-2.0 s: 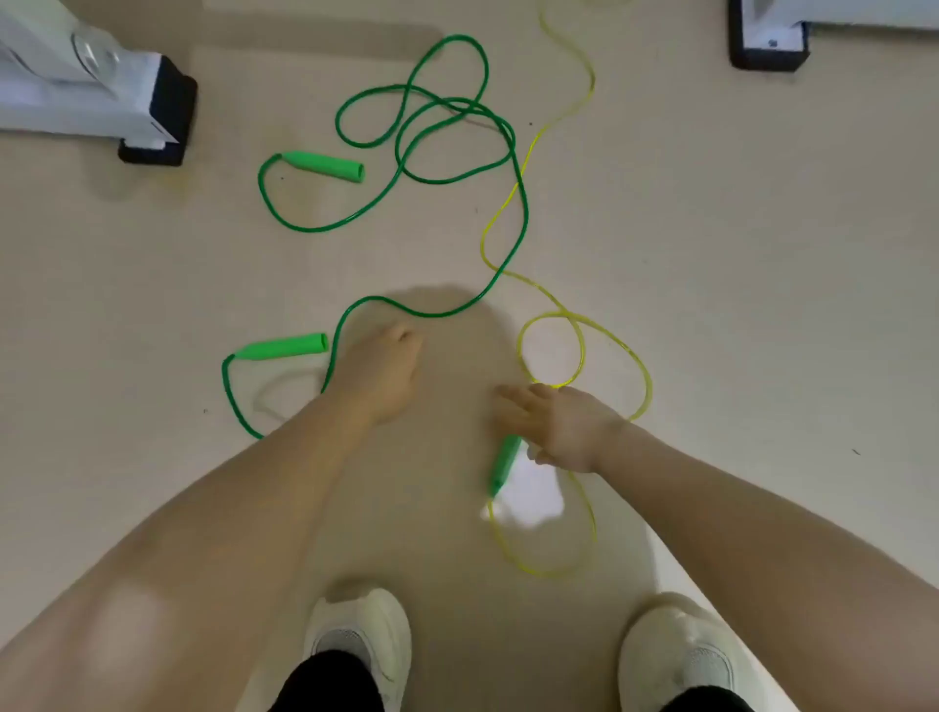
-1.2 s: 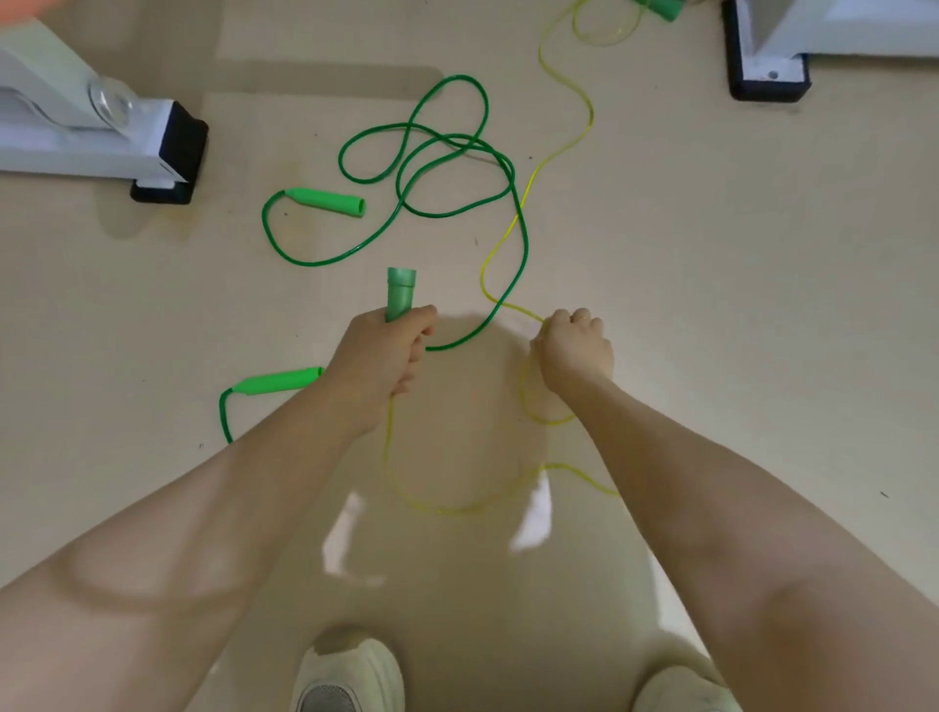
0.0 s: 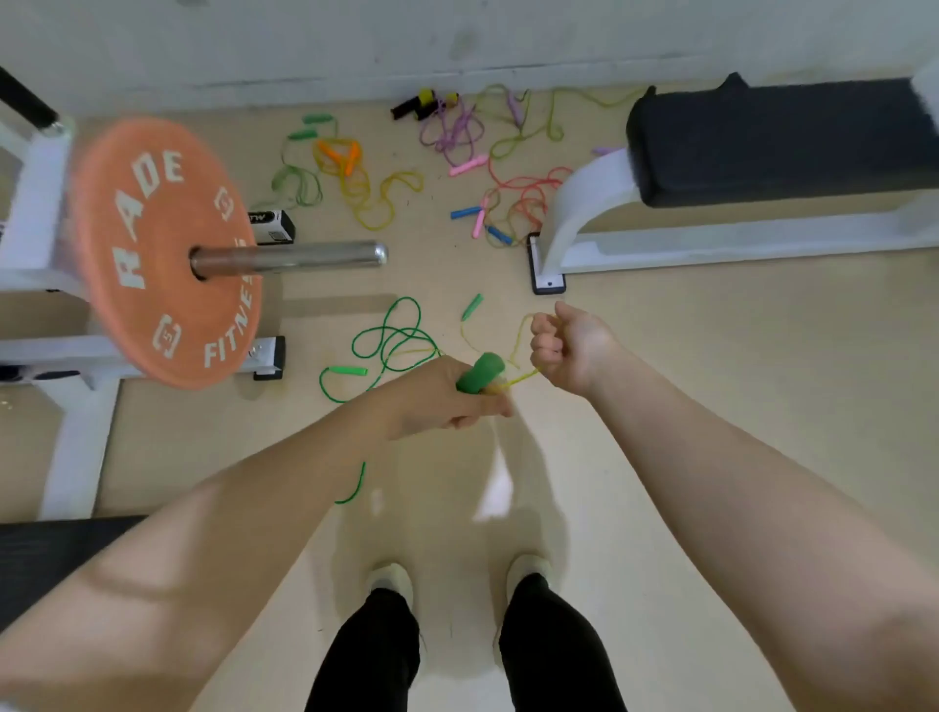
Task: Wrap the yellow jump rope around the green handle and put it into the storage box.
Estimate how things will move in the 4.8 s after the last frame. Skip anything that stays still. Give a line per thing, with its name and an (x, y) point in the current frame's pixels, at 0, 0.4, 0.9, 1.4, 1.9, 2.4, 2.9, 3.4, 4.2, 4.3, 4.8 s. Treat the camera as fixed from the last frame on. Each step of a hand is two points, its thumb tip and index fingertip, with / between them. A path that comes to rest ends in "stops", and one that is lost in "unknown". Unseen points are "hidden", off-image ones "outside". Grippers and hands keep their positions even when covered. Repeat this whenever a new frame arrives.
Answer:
yellow jump rope with green handles: (496, 379) (506, 334) (665, 373) (600, 276) (479, 339) (322, 256) (206, 285) outside outside (74, 200) (343, 224)
left hand: (511, 404)/(509, 417) (490, 187)/(556, 223) (786, 473)/(774, 514) (658, 109)/(749, 35) (614, 316)/(622, 385) (241, 58)/(389, 87) (226, 293)/(246, 332) outside outside outside (400, 315)/(235, 315)
right hand: (548, 306)/(539, 316) (656, 359)/(703, 391) (720, 189)/(693, 219) (712, 369)/(745, 430) (582, 119)/(522, 193) (393, 349)/(361, 385) (246, 129)/(118, 107) outside (119, 434)/(139, 430) (226, 393)/(274, 390) (164, 121)/(213, 63)

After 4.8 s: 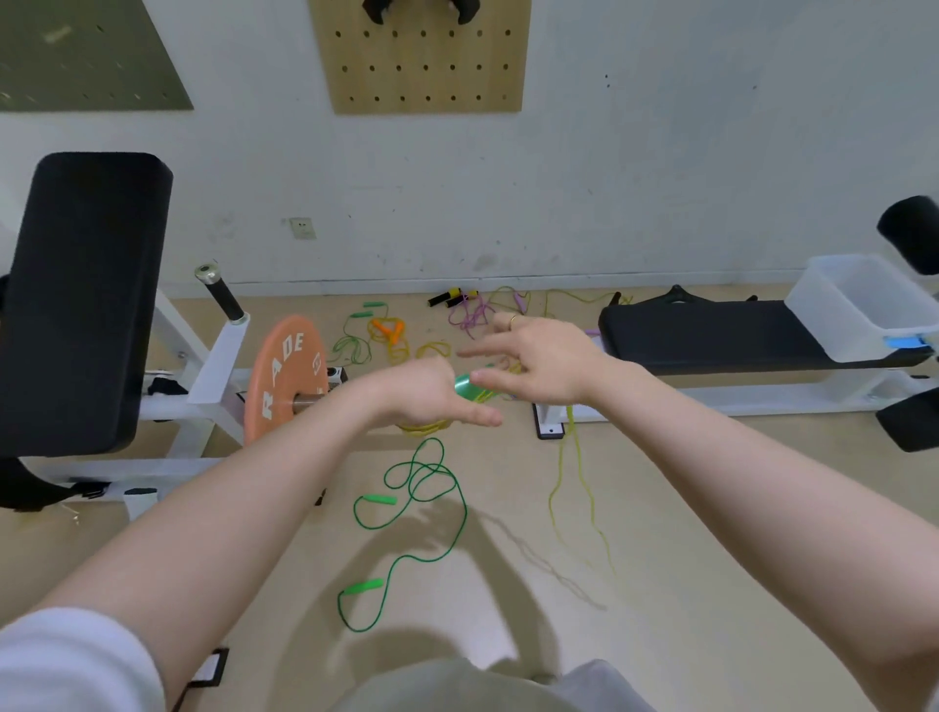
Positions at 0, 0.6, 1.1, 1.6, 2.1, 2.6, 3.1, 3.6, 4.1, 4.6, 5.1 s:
yellow jump rope with green handles: (477, 389) (487, 388) (473, 409) (478, 365) (444, 402) (476, 383) (439, 353) (444, 417) (471, 332) (440, 388) (466, 338)
left hand: (501, 418)/(446, 417) (528, 405)/(478, 414) (470, 434)/(425, 430) (491, 398)/(472, 394) (434, 421)/(414, 399) (487, 417)/(476, 388) (468, 395)/(429, 343) (427, 437)/(414, 405) (488, 377)/(475, 317) (413, 390)/(425, 338) (464, 377)/(476, 306)
right hand: (469, 372)/(452, 347) (492, 391)/(495, 356) (494, 414)/(478, 371) (480, 351)/(478, 370) (459, 428)/(462, 431) (463, 351)/(471, 372) (442, 410)/(443, 442) (417, 397)/(439, 387) (477, 365)/(487, 399) (442, 387)/(455, 388) (480, 356)/(481, 356)

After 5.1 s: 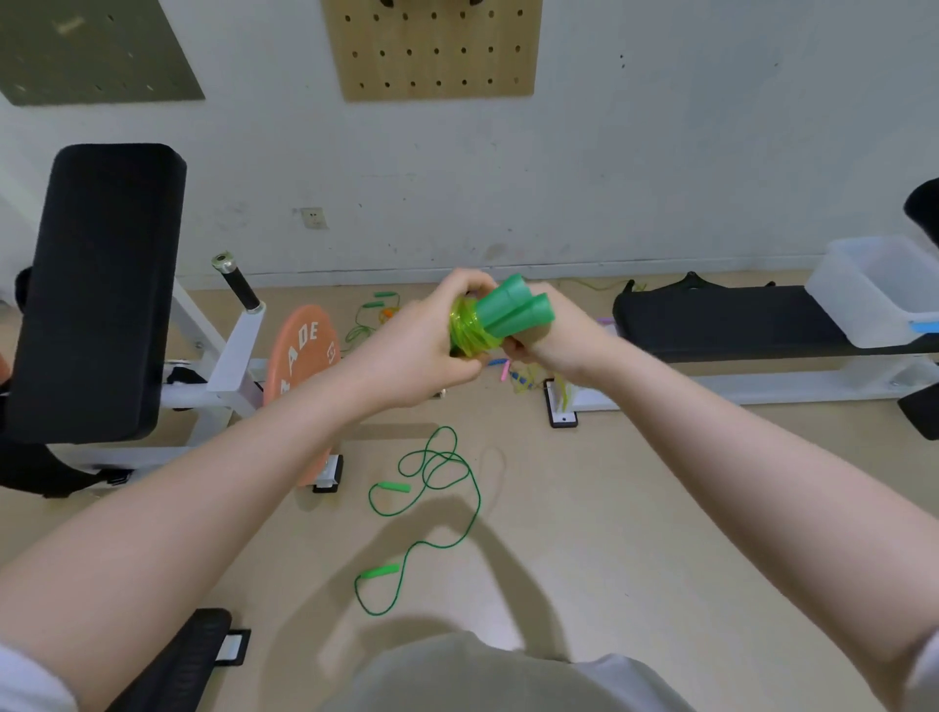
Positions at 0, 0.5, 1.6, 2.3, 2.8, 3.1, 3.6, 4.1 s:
yellow jump rope with green handles: (489, 319) (437, 347) (459, 314) (495, 331) (479, 291) (486, 304) (497, 368) (520, 428)
left hand: (488, 358)/(499, 286) (417, 373)/(415, 343) (447, 346)/(451, 325) (512, 384)/(490, 286) (472, 269)/(499, 299) (477, 274)/(514, 311) (486, 407)/(531, 312) (512, 418)/(544, 354)
right hand: (502, 337)/(504, 336) (459, 377)/(464, 366) (471, 365)/(482, 374) (477, 301)/(492, 295) (468, 283)/(484, 328) (482, 296)/(482, 334) (503, 331)/(502, 371) (507, 400)/(554, 414)

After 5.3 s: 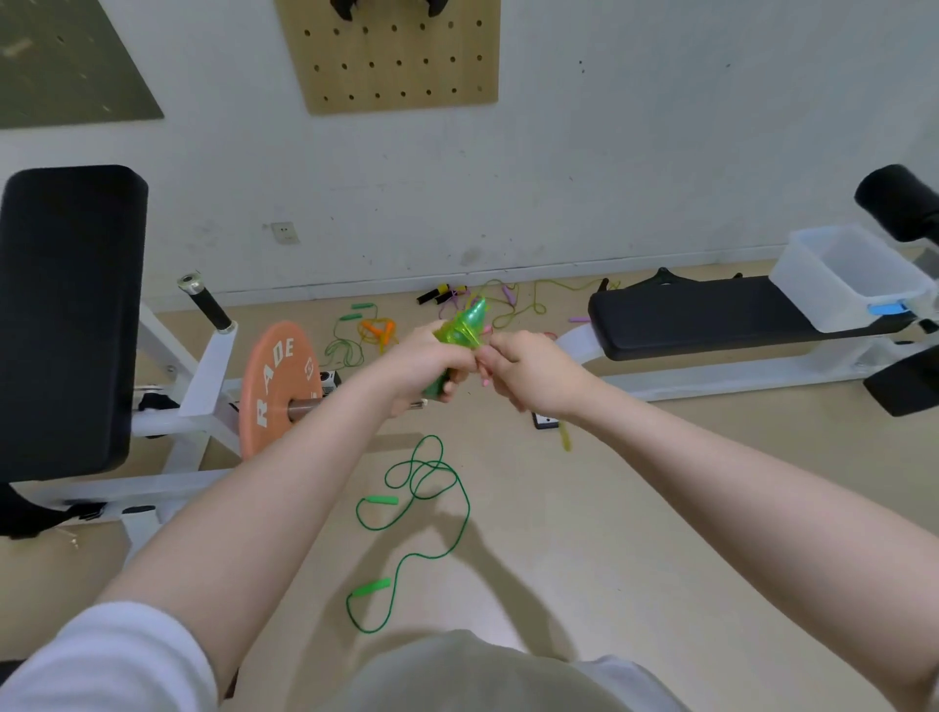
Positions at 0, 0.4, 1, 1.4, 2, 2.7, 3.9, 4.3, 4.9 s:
yellow jump rope with green handles: (461, 338) (471, 367) (467, 393) (472, 383) (485, 372) (493, 402) (384, 398) (370, 414) (405, 424)
left hand: (479, 375)/(477, 355) (511, 388)/(491, 378) (486, 408)/(485, 392) (493, 402)/(500, 383) (497, 392)/(486, 314) (487, 357)/(504, 365) (399, 369)/(403, 361) (402, 415)/(402, 405) (430, 431)/(423, 388)
right hand: (479, 345)/(486, 377) (490, 399)/(520, 420) (497, 367)/(483, 376) (502, 359)/(487, 359) (498, 395)/(488, 414) (521, 378)/(537, 407) (421, 354)/(406, 346) (397, 395)/(404, 382) (416, 409)/(413, 413)

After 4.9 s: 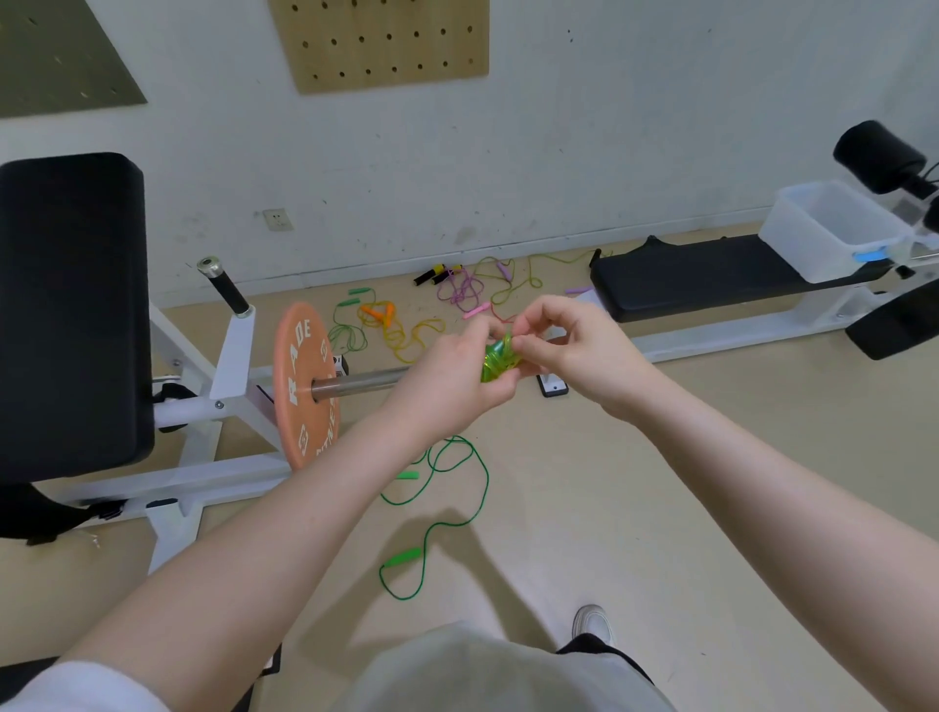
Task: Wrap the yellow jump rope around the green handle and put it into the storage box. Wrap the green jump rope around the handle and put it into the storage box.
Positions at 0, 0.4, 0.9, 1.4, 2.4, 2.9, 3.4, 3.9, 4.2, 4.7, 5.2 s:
yellow jump rope with green handles: (499, 357) (512, 369) (423, 372) (467, 360) (836, 190) (855, 108) (861, 138) (808, 218) (804, 207) hidden hidden
left hand: (521, 362)/(508, 325) (526, 389)/(500, 370) (450, 337)/(459, 352) (464, 318)/(468, 336) (817, 189)/(820, 180) (862, 105)/(846, 105) (865, 131)/(847, 133) (785, 186)/(774, 187) (768, 189)/(758, 191) (712, 186)/(705, 185) (581, 356)/(578, 352)
right hand: (509, 341)/(513, 342) (525, 313)/(528, 338) (461, 355)/(499, 371) (506, 391)/(486, 362) (815, 211)/(796, 203) (834, 118)/(831, 117) (849, 153)/(847, 155) (809, 224)/(803, 227) (804, 195)/(798, 201) (720, 185)/(716, 194) (582, 299)/(584, 305)

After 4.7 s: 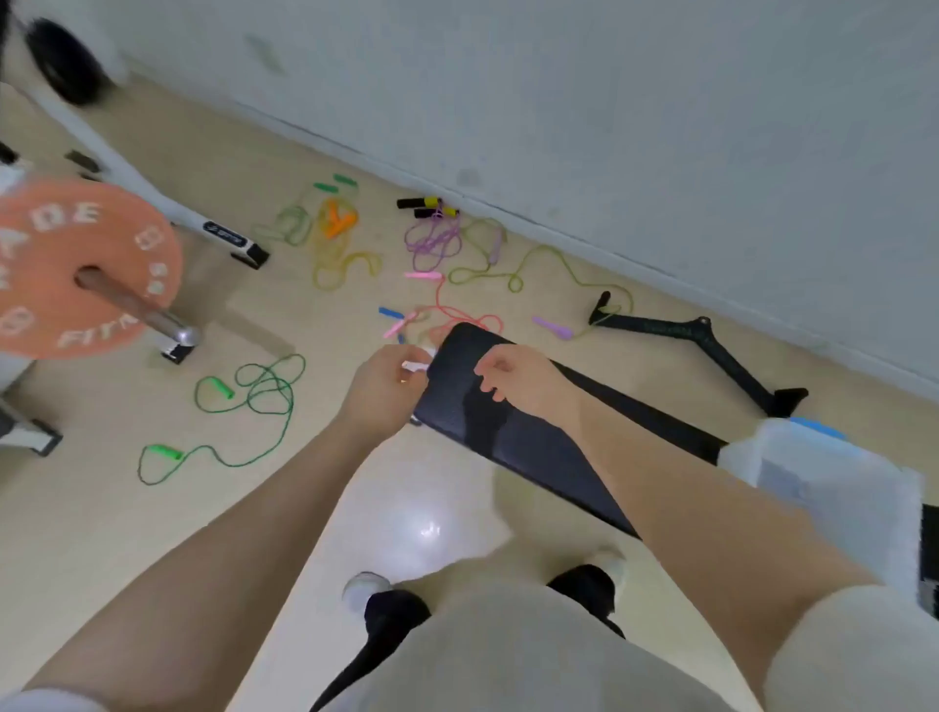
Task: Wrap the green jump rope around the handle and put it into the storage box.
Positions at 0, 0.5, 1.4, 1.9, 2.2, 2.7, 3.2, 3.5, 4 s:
green jump rope: (238, 411) (238, 411) (238, 411) (241, 417) (161, 414) outside outside outside outside
left hand: (418, 373)/(432, 360) outside (110, 446)/(120, 443) (167, 441)/(167, 445) (78, 422)/(83, 429) outside outside outside outside
right hand: (490, 371)/(481, 380) (68, 407)/(66, 415) (173, 406)/(182, 410) (220, 401)/(226, 393) (131, 399)/(144, 397) outside outside outside outside

